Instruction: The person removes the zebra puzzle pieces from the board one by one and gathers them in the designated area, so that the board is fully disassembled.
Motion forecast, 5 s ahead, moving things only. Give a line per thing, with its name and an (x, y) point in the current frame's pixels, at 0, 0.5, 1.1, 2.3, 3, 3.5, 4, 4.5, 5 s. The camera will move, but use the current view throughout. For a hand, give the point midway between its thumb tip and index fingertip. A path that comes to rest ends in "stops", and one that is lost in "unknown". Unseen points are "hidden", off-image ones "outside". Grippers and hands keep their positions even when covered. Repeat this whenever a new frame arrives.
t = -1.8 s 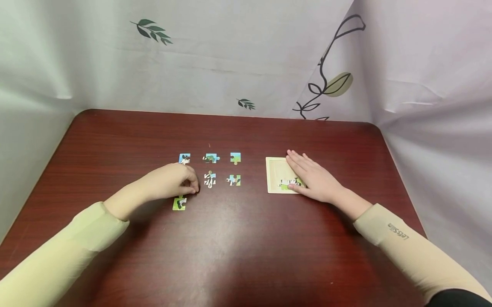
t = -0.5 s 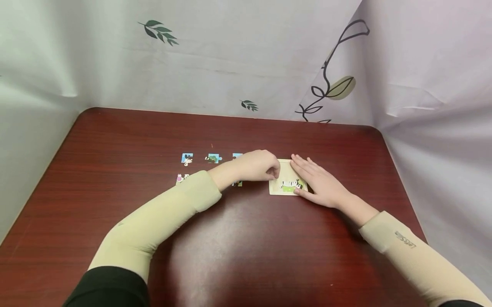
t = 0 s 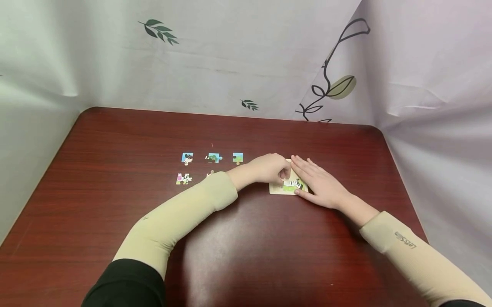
zebra legs edge puzzle piece: (289, 187) (289, 187) (290, 186) (290, 186) (289, 186) (280, 183) (250, 186) (220, 198) (211, 204)
left hand: (282, 182) (281, 185) (280, 184) (281, 185) (283, 180) (274, 177) (242, 181) (211, 194) (202, 199)

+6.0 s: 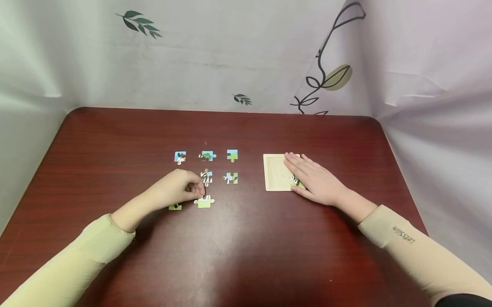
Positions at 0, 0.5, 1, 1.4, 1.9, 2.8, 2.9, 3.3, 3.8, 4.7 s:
zebra and grass corner puzzle piece: (297, 182) (297, 182) (297, 182) (297, 182) (297, 182) (298, 181) (298, 181) (297, 181) (293, 180) (245, 194)
left hand: (195, 197) (197, 197) (229, 189) (264, 180) (284, 176) (291, 177) (292, 177) (293, 177) (293, 171) (243, 186)

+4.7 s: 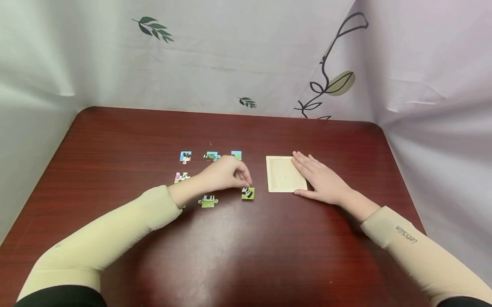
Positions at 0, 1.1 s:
zebra and grass corner puzzle piece: (248, 194) (234, 202)
left hand: (246, 186) (230, 196)

